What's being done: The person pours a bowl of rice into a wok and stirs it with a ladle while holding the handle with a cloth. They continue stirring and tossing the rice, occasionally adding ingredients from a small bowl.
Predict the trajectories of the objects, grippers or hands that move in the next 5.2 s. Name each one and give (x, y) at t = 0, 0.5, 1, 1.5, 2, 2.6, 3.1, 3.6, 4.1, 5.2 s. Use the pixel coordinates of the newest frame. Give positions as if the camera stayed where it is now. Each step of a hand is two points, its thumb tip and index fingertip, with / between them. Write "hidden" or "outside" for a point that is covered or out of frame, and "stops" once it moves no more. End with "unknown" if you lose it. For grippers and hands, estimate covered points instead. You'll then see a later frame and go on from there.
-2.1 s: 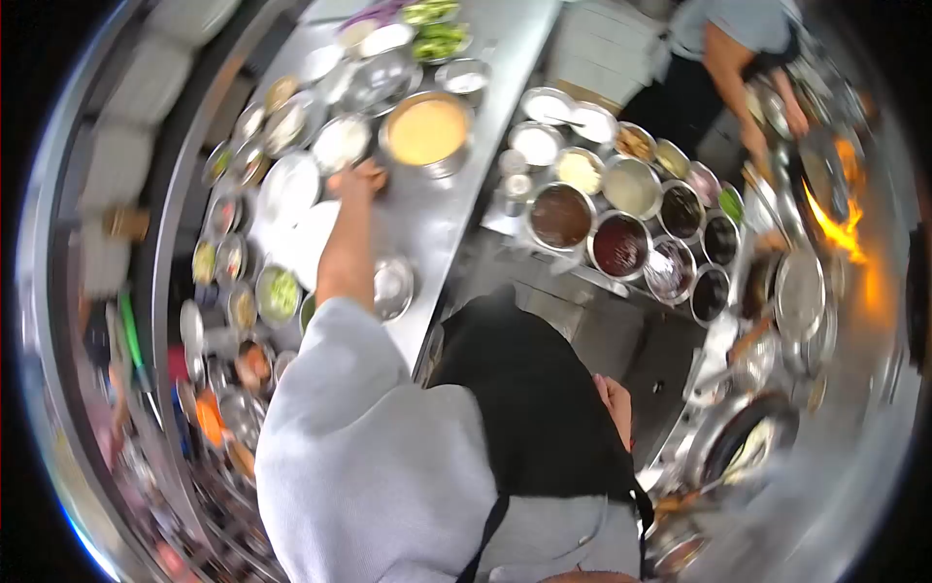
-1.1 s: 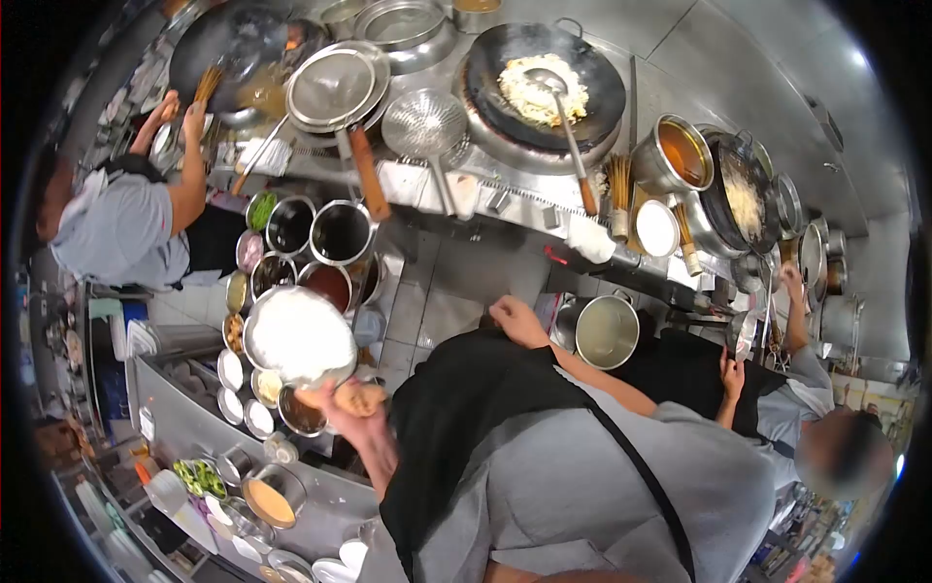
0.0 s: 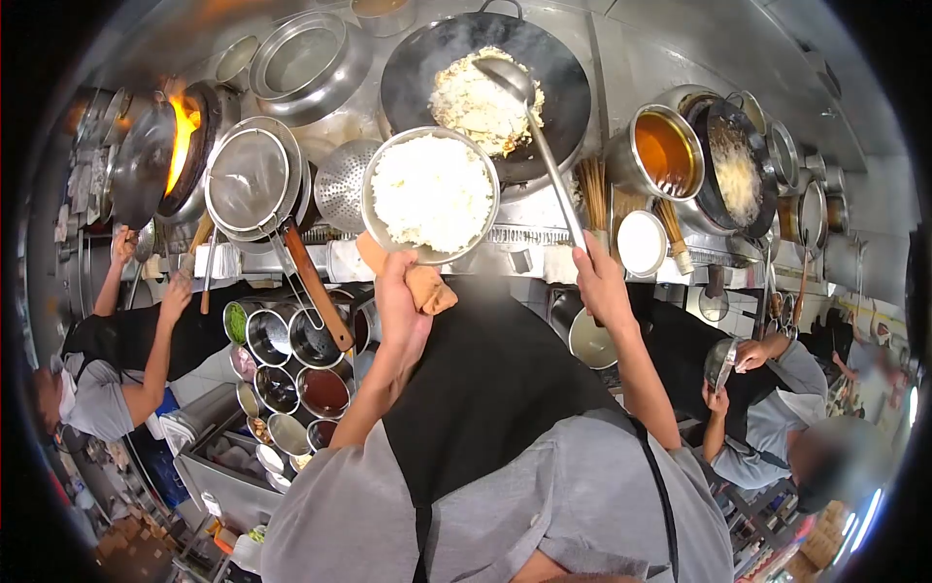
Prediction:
steel rice bowl: (431, 194) (424, 55) (449, 20) (381, 287) (378, 488) (413, 548) hidden hidden hidden hidden
long metal ladle: (539, 134) (548, 142) (587, 184) (518, 148) (523, 162) stops
orange cloth: (419, 283) (363, 90) (416, 27) (410, 361) (421, 493) (435, 535) (406, 502) (451, 358) (484, 308) (385, 302)
left hand: (409, 253)/(414, 247) (396, 95)/(365, 75) (438, 46)/(409, 37) (390, 339)/(388, 331) (403, 495)/(408, 493) (428, 543)/(423, 538) (391, 503)/(395, 503) (397, 373)/(413, 328) (489, 300)/(497, 281) (385, 290)/(395, 273)
right hand: (575, 252)/(577, 235) (543, 280)/(549, 261) (571, 339)/(579, 319) (561, 219)/(559, 227) (509, 285)/(507, 285) (514, 301)/(517, 303) (502, 324)/(501, 323) (473, 382)/(470, 339) (567, 279)/(561, 269) (582, 262)/(601, 253)

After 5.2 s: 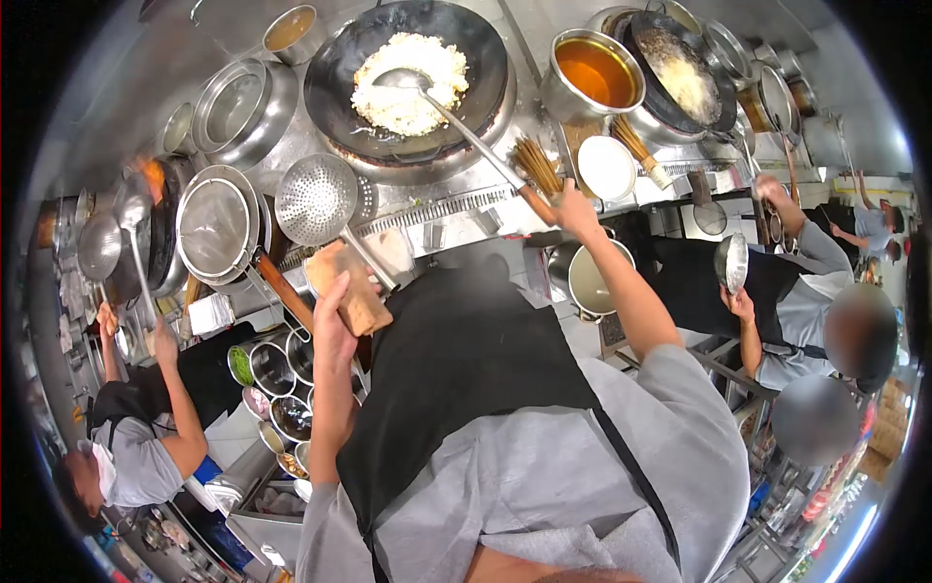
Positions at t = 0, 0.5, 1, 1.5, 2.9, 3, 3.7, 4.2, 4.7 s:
long metal ladle: (454, 124) (454, 124) (454, 124) (454, 124) (491, 43) (490, 29) (437, 117) (464, 85) (466, 90)
black wok: (408, 82) (408, 82) (408, 82) (408, 82) (397, 84) (396, 85) (380, 89) (356, 89) (404, 84)
orange cloth: (349, 289) (367, 294) (428, 257) (424, 345) (407, 178) (422, 157) (399, 166) (376, 274) (421, 165)
left hand: (344, 275)/(353, 259) (362, 281)/(370, 265) (447, 259)/(442, 226) (462, 341)/(407, 308) (425, 178)/(402, 156) (429, 168)/(404, 139) (404, 165)/(387, 149) (375, 256)/(377, 230) (401, 140)/(418, 147)
right hand: (550, 202)/(567, 188) (560, 214)/(561, 190) (547, 218)/(557, 199) (487, 255)/(483, 259) (575, 176)/(553, 158) (553, 173)/(547, 153) (504, 182)/(506, 177) (512, 131)/(509, 134) (536, 160)/(531, 137)

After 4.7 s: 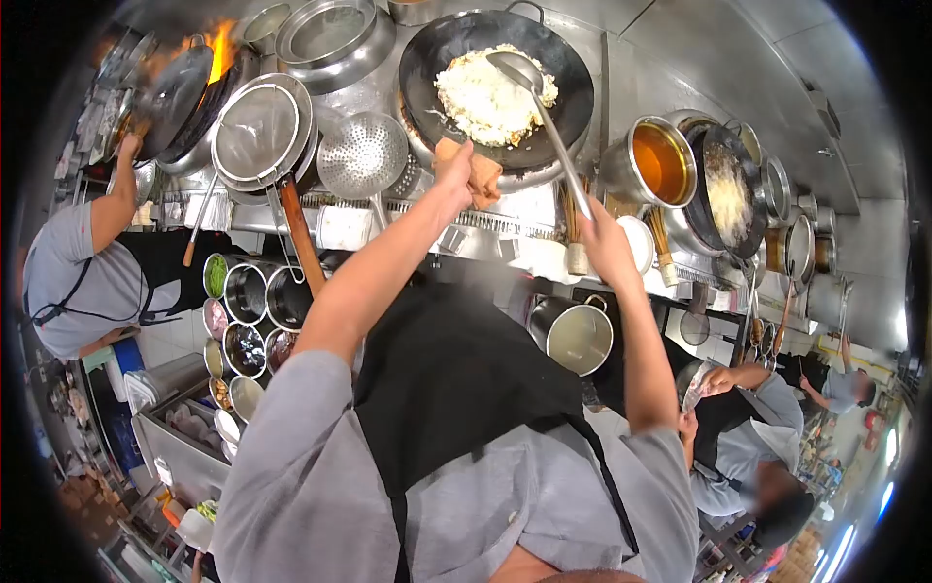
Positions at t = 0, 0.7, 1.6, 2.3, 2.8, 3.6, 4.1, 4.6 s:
long metal ladle: (549, 127) (527, 169) (536, 61) (536, 78) (529, 74) (522, 60) (599, 114) (506, 90)
black wok: (497, 93) (489, 129) (488, 89) (502, 80) (492, 89) stops
orange cloth: (476, 172) (451, 240) (461, 179) (477, 172) (488, 169) (425, 228) (414, 229) (477, 168)
left hand: (471, 141)/(480, 155) (456, 231)/(456, 230) (463, 153)/(474, 170) (491, 199)/(474, 162) (484, 187)/(479, 165) (452, 240)/(428, 202) (428, 210)/(424, 204) (478, 148)/(484, 151)
right hand: (584, 217)/(587, 195) (558, 267)/(567, 252) outside (675, 75)/(637, 89) outside/(602, 22) outside (783, 127)/(738, 144) (602, 58)/(568, 78)

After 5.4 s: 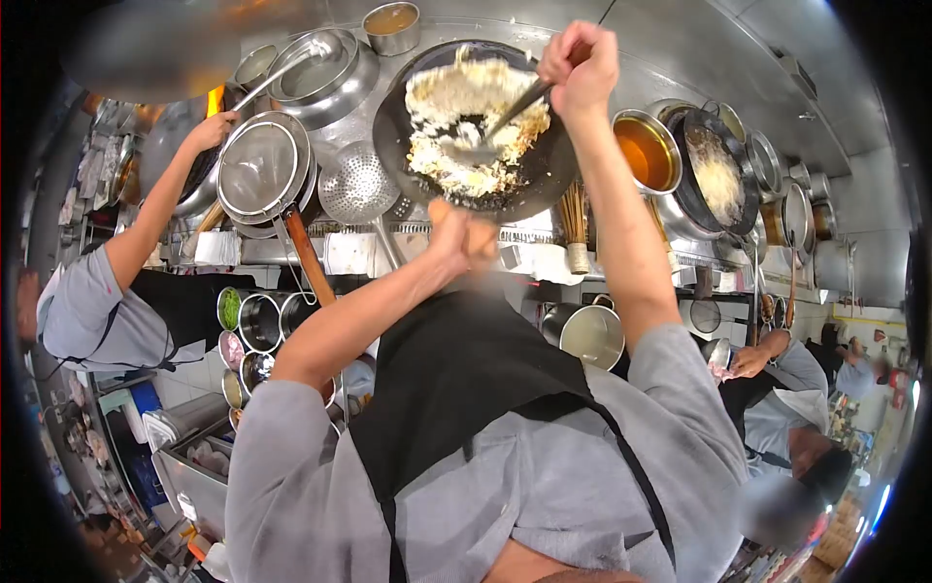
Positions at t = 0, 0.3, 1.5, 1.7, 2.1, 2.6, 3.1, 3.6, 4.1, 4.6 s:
long metal ladle: (507, 117) (494, 65) (535, 85) (524, 106) (493, 97) (500, 128) (481, 64) (608, 17) (491, 60) (482, 77)
black wok: (476, 130) (474, 120) (473, 95) (473, 95) (476, 103) (481, 113) (472, 106) (471, 102) (468, 81) (475, 96)
orange cloth: (472, 232) (447, 226) (382, 235) (393, 242) (475, 185) (460, 218) (448, 216) (453, 190) (422, 261) (473, 187)
left hand: (462, 209)/(471, 214) (457, 222)/(458, 223) (393, 244)/(371, 225) (403, 228)/(386, 224) (476, 159)/(483, 166) (464, 204)/(470, 210) (454, 210)/(456, 213) (455, 166)/(454, 174) (439, 278)/(416, 243) (468, 198)/(460, 174)
right hand: (585, 31)/(561, 61) outside (643, 11)/(642, 49) (629, 82)/(611, 98) (570, 34)/(547, 55) (562, 103)/(544, 121) outside unknown

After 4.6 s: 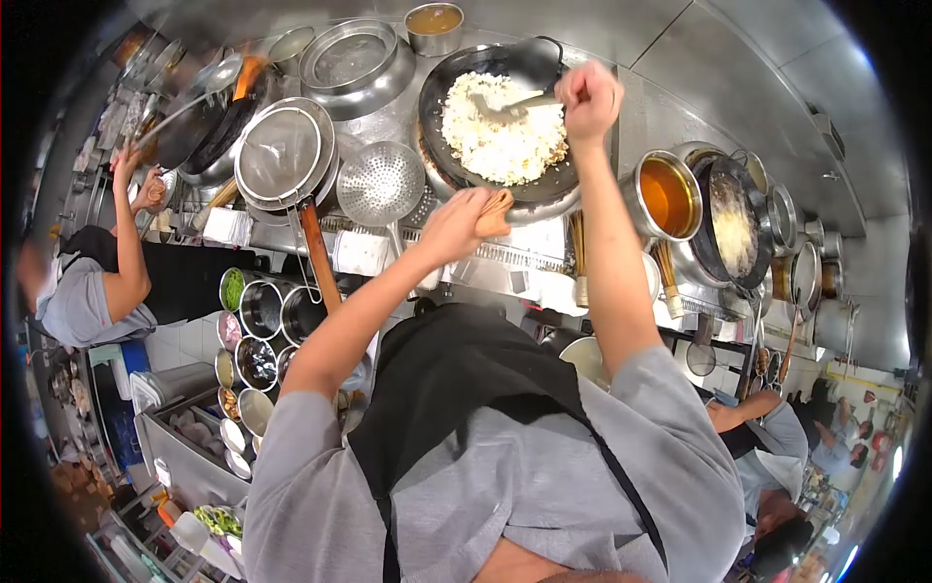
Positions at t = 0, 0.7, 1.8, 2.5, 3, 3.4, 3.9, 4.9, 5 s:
long metal ladle: (521, 105) (582, 156) (528, 136) (584, 112) (574, 127) (569, 106) (573, 85) (588, 130) (578, 151)
black wok: (511, 124) (511, 122) (493, 162) (508, 128) (519, 127) (519, 127) (519, 127) (504, 121) (503, 122)
orange cloth: (494, 213) (427, 251) (463, 271) (480, 208) (442, 228) (460, 205) (484, 284) (487, 203) (454, 210)
left hand: (487, 223)/(483, 197) (443, 231)/(438, 229) (467, 254)/(472, 255) (482, 194)/(486, 196) (467, 233)/(458, 213) (464, 255)/(459, 193) (513, 299)/(477, 264) (493, 220)/(487, 197) (469, 214)/(456, 199)
right hand: (601, 69)/(581, 88) (703, 126)/(694, 135) (574, 129)/(575, 149) unknown

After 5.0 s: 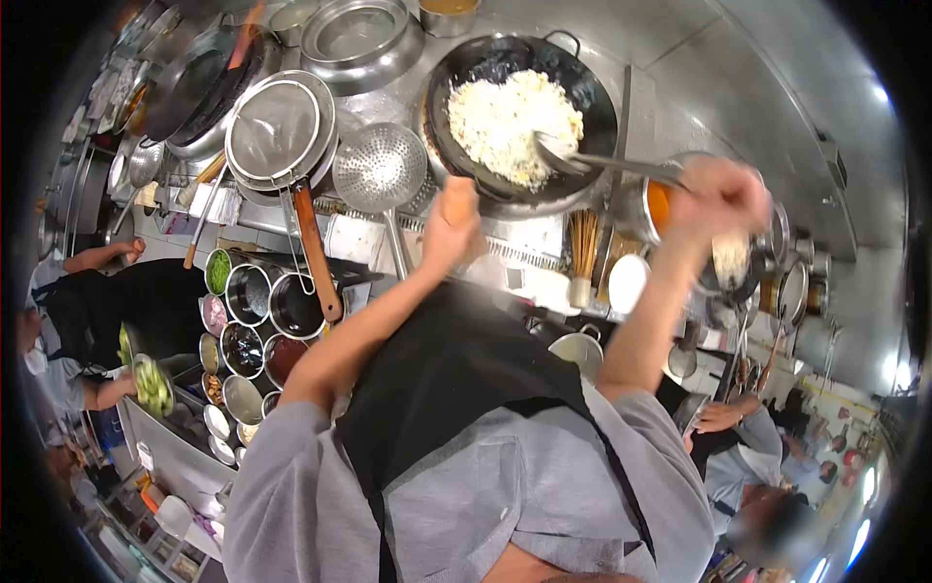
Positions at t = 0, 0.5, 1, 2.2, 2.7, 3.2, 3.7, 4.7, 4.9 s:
long metal ladle: (600, 162) (545, 136) (544, 169) (561, 173) (527, 173) stops
orange cloth: (460, 206) (490, 196) (472, 239) (477, 207) (458, 230) (454, 294) (453, 342) (474, 328) (456, 313)
left hand: (475, 211)/(462, 194) (494, 177)/(496, 183) (476, 225)/(484, 236) (478, 177)/(484, 193) (472, 244)/(467, 223) (473, 285)/(475, 268) (472, 340)/(461, 314) (492, 321)/(482, 299) (472, 306)/(467, 289)
right hand: (728, 168)/(706, 183) (660, 124)/(632, 140) (634, 195)/(615, 196) (561, 259)/(559, 248) (475, 251)/(487, 231) (480, 292)/(478, 276) (519, 315)/(525, 309) stops

